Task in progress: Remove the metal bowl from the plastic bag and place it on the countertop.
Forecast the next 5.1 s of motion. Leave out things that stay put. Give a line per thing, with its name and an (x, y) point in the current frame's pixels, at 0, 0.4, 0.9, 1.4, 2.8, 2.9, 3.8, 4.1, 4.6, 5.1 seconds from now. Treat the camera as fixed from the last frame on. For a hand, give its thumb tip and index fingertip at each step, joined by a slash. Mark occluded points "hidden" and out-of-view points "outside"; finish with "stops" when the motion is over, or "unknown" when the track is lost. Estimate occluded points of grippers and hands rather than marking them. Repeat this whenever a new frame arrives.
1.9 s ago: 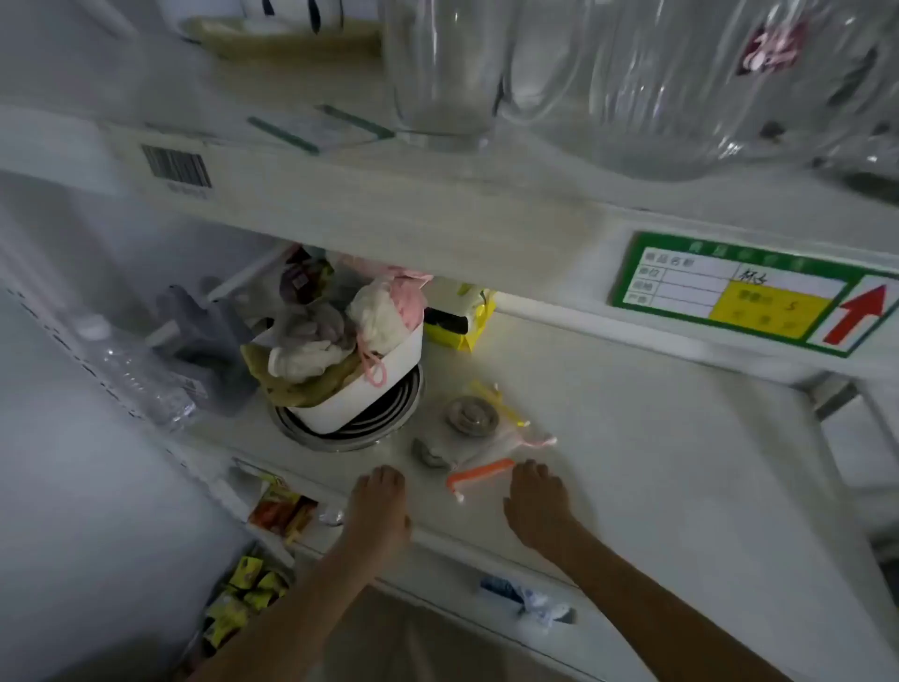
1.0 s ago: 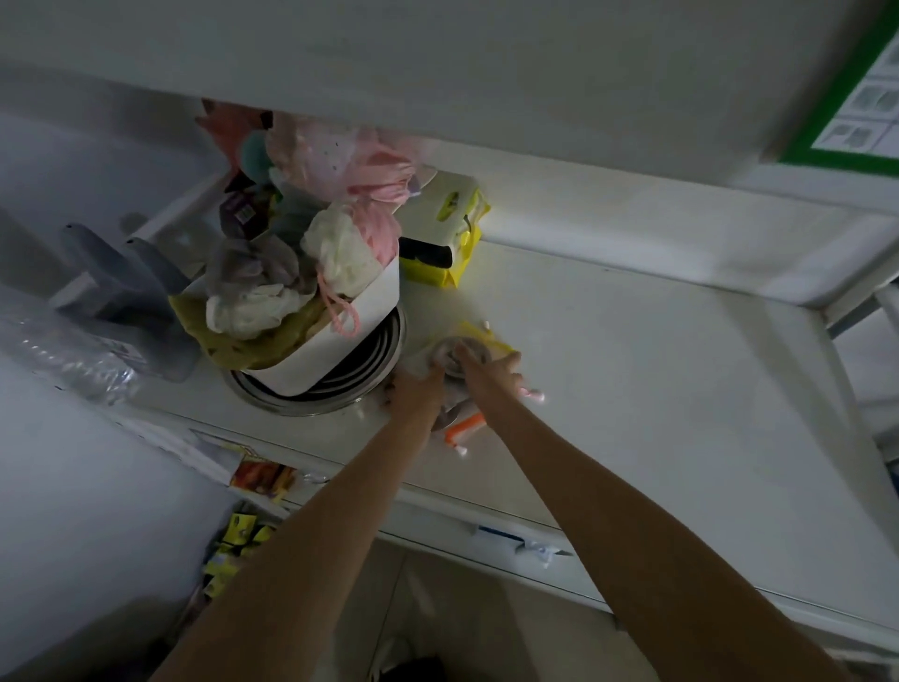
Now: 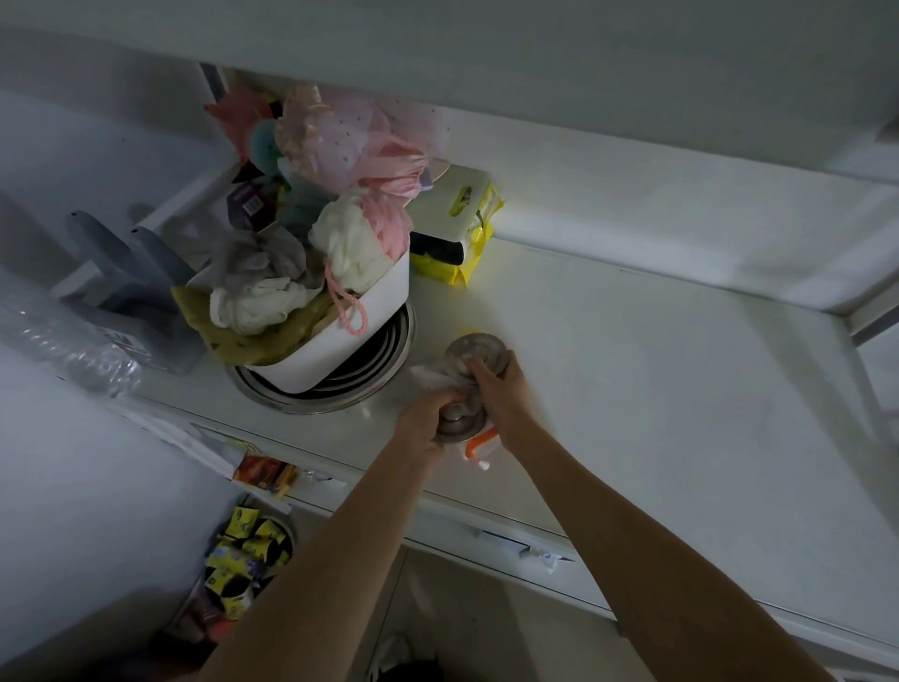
small round metal bowl: (476, 357) (507, 368) (505, 393) (512, 397) (572, 341) stops
small round metal bowl: (459, 415) (482, 438) (487, 477) (495, 484) (492, 439) (502, 436) (563, 449) (583, 409) (571, 393) (606, 397)
small round metal bowl: hidden hidden hidden hidden hidden hidden hidden (521, 415) (466, 396) (524, 410)
translucent bag with yellow trim: (461, 361) (486, 368) (485, 388) (496, 390) (499, 375) (509, 371) (536, 383) (505, 373) (473, 350) (534, 356)
translucent bag with orange trim: (465, 423) (485, 446) (491, 483) (500, 489) (499, 441) (512, 437) (533, 421) (518, 432) (484, 408) (546, 420)
left hand: (472, 395)/(472, 391) (494, 394)/(511, 394) (492, 424)/(498, 414) (497, 430)/(504, 417) (481, 397)/(492, 398) (493, 393)/(501, 394) (512, 405)/(524, 399) (490, 399)/(492, 387) (444, 377)/(451, 364) (507, 380)/(506, 368)
right hand: (469, 357)/(480, 358) (501, 377)/(503, 365) (500, 404)/(502, 385) (498, 403)/(523, 373) (563, 386)/(567, 383) (561, 411)/(561, 410) (578, 444)/(574, 439) (596, 416)/(591, 415) (598, 393)/(599, 393) (578, 449)/(560, 441)

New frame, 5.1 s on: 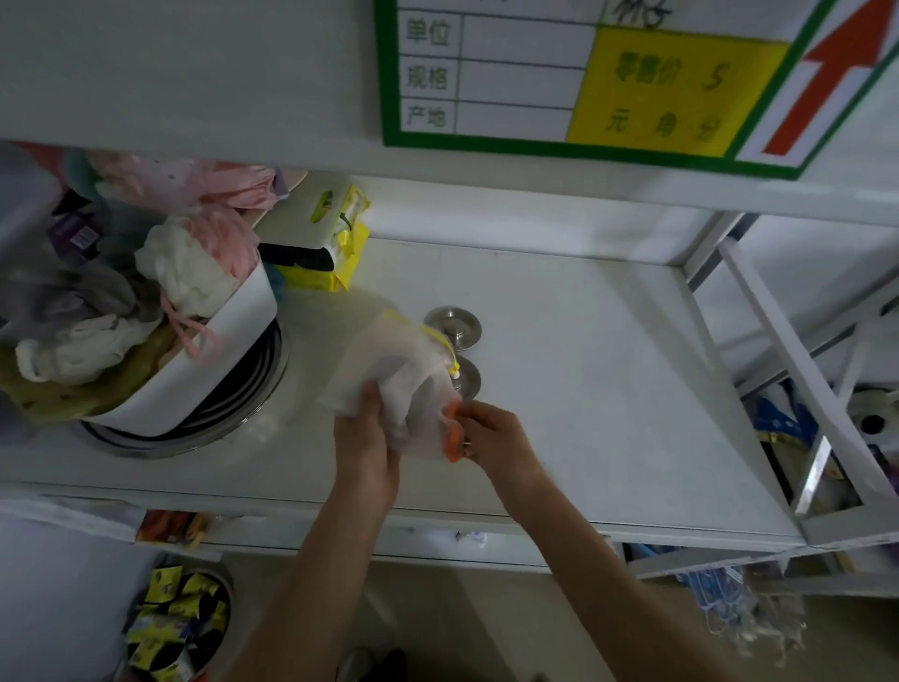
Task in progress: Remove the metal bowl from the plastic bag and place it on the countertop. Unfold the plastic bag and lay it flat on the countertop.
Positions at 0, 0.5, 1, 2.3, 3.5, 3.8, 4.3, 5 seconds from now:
small round metal bowl: (403, 404) (430, 403) (423, 417) (417, 385) hidden hidden hidden hidden
translucent bag with yellow trim: (403, 350) (433, 356) (423, 369) (359, 372) (490, 386) (538, 432) (563, 417) (575, 403)
translucent bag with orange trim: (421, 409) (441, 407) (432, 420) (381, 405) (445, 409) (485, 441) (500, 436) (475, 434)
left hand: (378, 378)/(382, 366) (402, 382)/(411, 371) (387, 390)/(397, 383) (321, 378)/(324, 365) (462, 350)/(463, 362) (548, 384)/(507, 392) (525, 366)/(516, 385) (477, 360)/(476, 392)
right hand: (456, 429)/(437, 426) (471, 416)/(463, 399) (458, 417)/(455, 416) (438, 386)/(431, 397) (520, 390)/(515, 366) (541, 373)/(529, 340) (567, 408)/(577, 414) (593, 359)/(578, 364)

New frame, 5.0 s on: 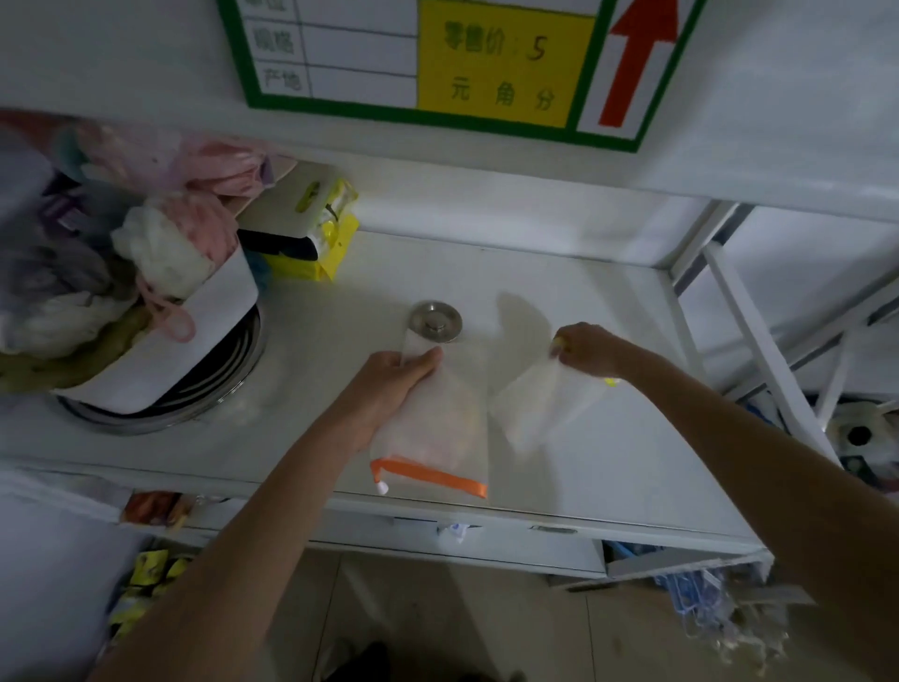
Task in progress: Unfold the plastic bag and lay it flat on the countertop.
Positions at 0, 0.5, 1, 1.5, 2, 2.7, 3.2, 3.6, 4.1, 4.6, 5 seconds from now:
translucent bag with yellow trim: (548, 398) (527, 346) (528, 330) (527, 321) stops
translucent bag with orange trim: (437, 422) (415, 435) (425, 438) (492, 409) (536, 410) (582, 363) (626, 371) (615, 333) stops
translucent bag with pink trim: hidden hidden hidden hidden hidden (532, 417) (510, 420) (530, 416) (544, 418) (546, 395) (551, 391)
translucent bag with yellow trim: hidden hidden hidden hidden hidden (556, 400) (533, 401) (552, 398) (565, 397) (556, 412) (515, 409)
left hand: (442, 349)/(440, 380) (413, 360)/(404, 385) (424, 366)/(416, 394) (507, 339)/(489, 373) (532, 350)/(519, 377) (523, 333)/(516, 380) (498, 341)/(496, 373) (505, 346)/(505, 379) (520, 342)/(521, 375) (493, 340)/(501, 359) (484, 350)/(490, 366)
right hand: (567, 355)/(552, 360) (529, 305)/(514, 304) (521, 316)/(511, 281) (522, 332)/(519, 360) (564, 382)/(560, 372) (618, 353)/(621, 350) (620, 320)/(628, 323) (606, 312)/(601, 295) (573, 341)/(562, 345) (554, 388)/(568, 396) (574, 366)/(575, 377)

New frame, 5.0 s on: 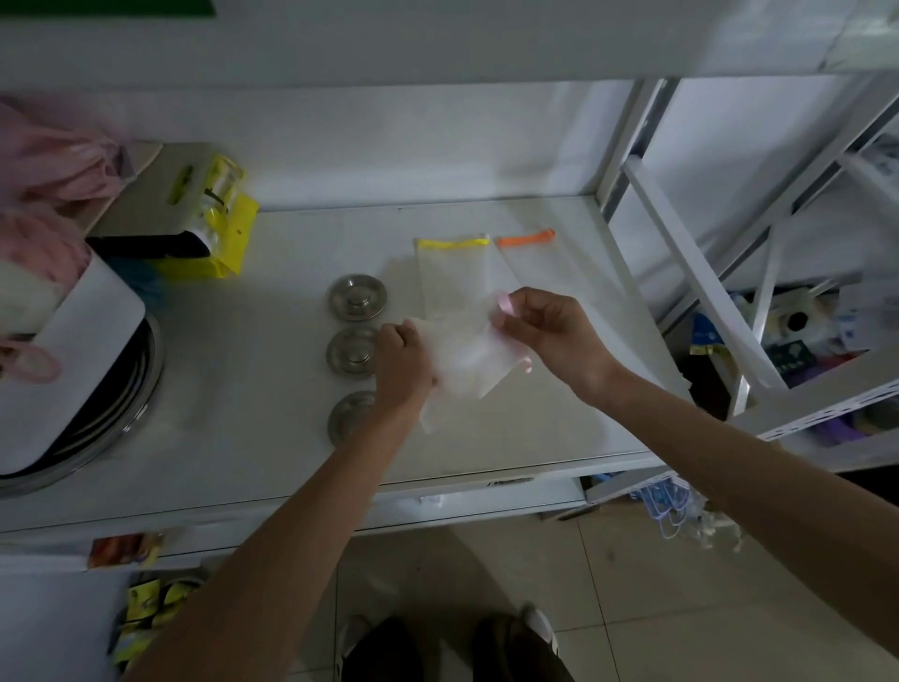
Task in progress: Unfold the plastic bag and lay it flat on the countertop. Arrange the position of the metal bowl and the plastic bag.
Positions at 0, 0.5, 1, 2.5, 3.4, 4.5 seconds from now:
translucent bag with pink trim: (475, 349) (513, 428) (468, 398) stops
translucent bag with yellow trim: (441, 375) (378, 326) (380, 353) (584, 386) stops
left hand: (403, 319)/(414, 335) (338, 305)/(350, 311) (351, 302)/(360, 328) (510, 410)/(500, 419) (344, 318)/(343, 299) (318, 373)/(320, 374)
right hand: (493, 318)/(498, 330) (492, 374)/(491, 381) (451, 353)/(455, 344) (558, 329)/(551, 327) (359, 322)/(361, 305) (401, 355)/(403, 340)

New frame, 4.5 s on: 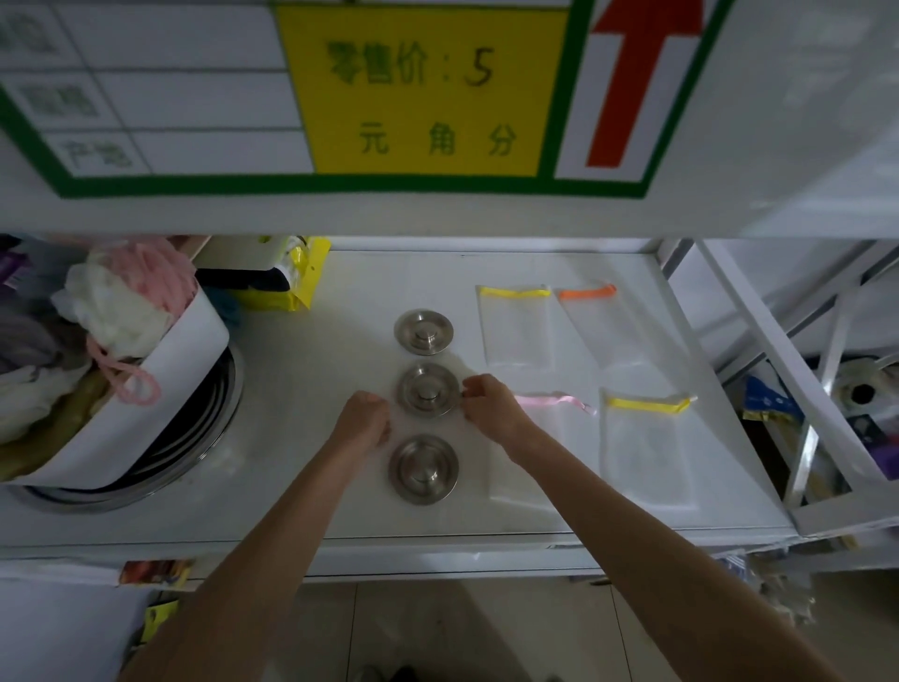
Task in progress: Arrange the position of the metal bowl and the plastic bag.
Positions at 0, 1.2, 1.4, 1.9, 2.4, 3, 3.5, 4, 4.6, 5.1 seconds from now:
left hand: (382, 413)/(387, 415) (514, 466)/(505, 426) (560, 477)/(540, 434) (569, 477)/(543, 429) (575, 481)/(549, 445) (573, 475)/(544, 443) (685, 527)/(656, 466) (700, 519)/(651, 470) (736, 557)/(696, 482) (707, 545)/(686, 472)
right hand: (465, 402)/(465, 386) (547, 381)/(532, 360) (540, 386)/(525, 362) (549, 386)/(537, 357) (544, 380)/(525, 348) (552, 379)/(533, 349) (622, 371)/(606, 348) (606, 375)/(594, 355) (623, 379)/(599, 362) (620, 381)/(599, 358)

